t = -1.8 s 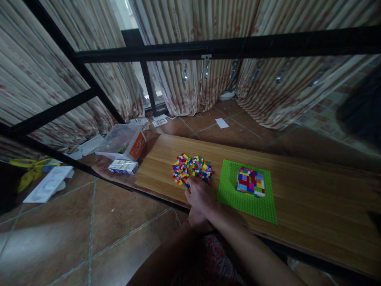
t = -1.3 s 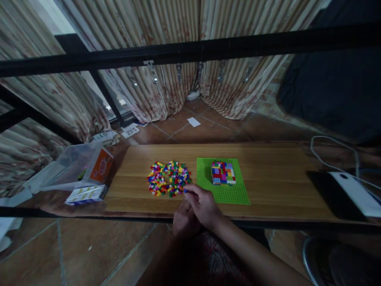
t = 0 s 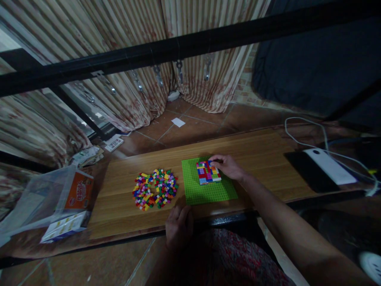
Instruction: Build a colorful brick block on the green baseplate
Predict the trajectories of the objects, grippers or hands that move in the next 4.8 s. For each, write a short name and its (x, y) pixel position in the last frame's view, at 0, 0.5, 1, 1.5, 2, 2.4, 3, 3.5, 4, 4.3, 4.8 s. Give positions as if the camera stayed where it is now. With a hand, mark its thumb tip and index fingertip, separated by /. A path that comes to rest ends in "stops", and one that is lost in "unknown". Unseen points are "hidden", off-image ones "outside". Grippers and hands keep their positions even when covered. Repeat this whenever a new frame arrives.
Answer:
small blue-violet brick: hidden hidden hidden hidden hidden hidden (168, 193) (194, 184) (221, 164) (218, 160) (213, 160)
left hand: (190, 212)/(192, 209) (189, 213)/(191, 210) (190, 213)/(192, 211) (175, 218)/(178, 214) (157, 206)/(161, 202) (159, 206)/(162, 203) (159, 205)/(161, 202) (159, 205)/(160, 202) stops
right hand: (211, 164)/(208, 163) (211, 163)/(209, 160) (212, 179)/(209, 177) (184, 205)/(180, 205) (177, 192)/(173, 192) (175, 191)/(172, 191) (170, 193)/(169, 194) (194, 187)/(193, 183) (220, 167)/(221, 163) (218, 161)/(217, 160) (213, 161)/(211, 161)

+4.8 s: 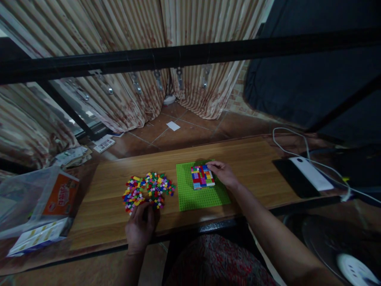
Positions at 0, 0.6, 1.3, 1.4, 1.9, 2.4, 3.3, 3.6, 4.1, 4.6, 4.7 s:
small blue brick: hidden hidden hidden hidden hidden hidden (168, 192) (169, 191) (159, 207) (167, 225) (169, 227)
left hand: (151, 208)/(150, 205) (151, 208)/(150, 205) (151, 210)/(152, 206) (151, 210)/(152, 206) (149, 213)/(153, 210) (148, 218)/(153, 215) (151, 217)/(154, 212) (151, 216)/(154, 212) (159, 214)/(160, 209) (169, 228)/(173, 229) (169, 230)/(172, 233)
right hand: (207, 166)/(205, 166) (206, 164)/(206, 165) (218, 164)/(217, 164) (212, 170)/(211, 169) (170, 206)/(166, 208) (163, 199)/(159, 202) (169, 193)/(167, 192) (169, 194)/(170, 190) (163, 208)/(161, 209) (169, 227)/(170, 226) (169, 229)/(171, 228)

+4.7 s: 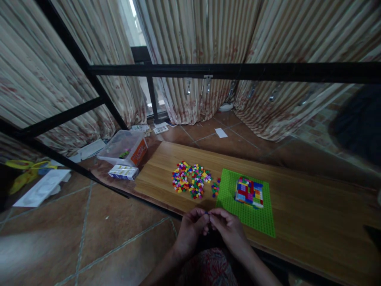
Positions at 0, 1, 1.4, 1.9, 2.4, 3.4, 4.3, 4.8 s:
small blue brick: (208, 213) hidden hidden hidden (221, 202) (259, 180) (261, 183) (261, 183)
left hand: (210, 215)/(208, 220) (201, 221)/(199, 225) (206, 206)/(202, 212) (200, 198)/(198, 201) (223, 204)/(222, 207) (257, 175)/(259, 177) (260, 183)/(263, 185) (258, 182)/(261, 185)
right hand: (209, 215)/(207, 216) (211, 188)/(207, 187) (212, 178)/(213, 172) (203, 172)/(202, 167) (223, 206)/(218, 200) (266, 185)/(259, 185) stops

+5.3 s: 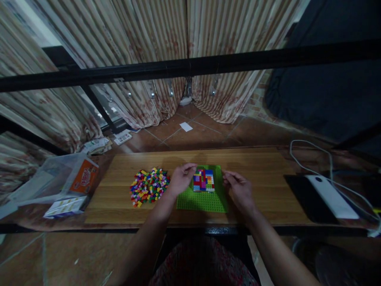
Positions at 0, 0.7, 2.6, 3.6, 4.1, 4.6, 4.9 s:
left hand: (196, 169)/(200, 168) (163, 210)/(166, 209) (160, 213)/(164, 212) (163, 210)/(164, 209) stops
right hand: (225, 173)/(225, 173) (185, 210)/(183, 208) unknown

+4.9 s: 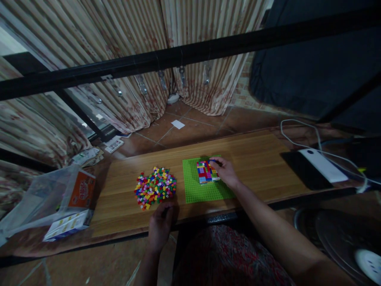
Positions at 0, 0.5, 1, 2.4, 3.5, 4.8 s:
small yellow brick: hidden hidden hidden hidden (175, 217) (212, 169)
small yellow brick: hidden hidden hidden hidden (174, 219) (173, 203)
left hand: (172, 208)/(173, 207) (172, 208)/(173, 207) (172, 208)/(174, 207) (148, 217)/(149, 212) (178, 221)/(179, 224) (174, 206)/(172, 205)
right hand: (210, 162)/(208, 161) (209, 162)/(208, 162) (223, 156)/(216, 158) (160, 215)/(154, 216) (176, 218)/(177, 217) (213, 167)/(210, 168)

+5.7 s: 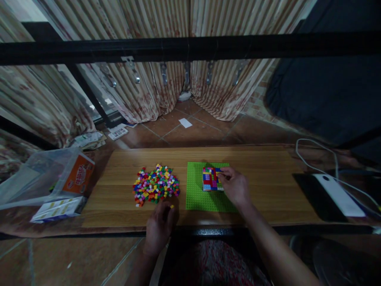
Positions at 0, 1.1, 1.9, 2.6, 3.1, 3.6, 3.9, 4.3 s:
small yellow brick: (172, 207) (173, 207) (217, 204) (219, 174) stops
left hand: (173, 209)/(172, 207) (176, 210)/(174, 209) (206, 213)/(204, 207) (182, 209)/(180, 207) stops
right hand: (220, 174)/(219, 171) (226, 176)/(226, 177) (222, 206)/(217, 205) (223, 175)/(221, 175) (221, 174)/(223, 169) stops

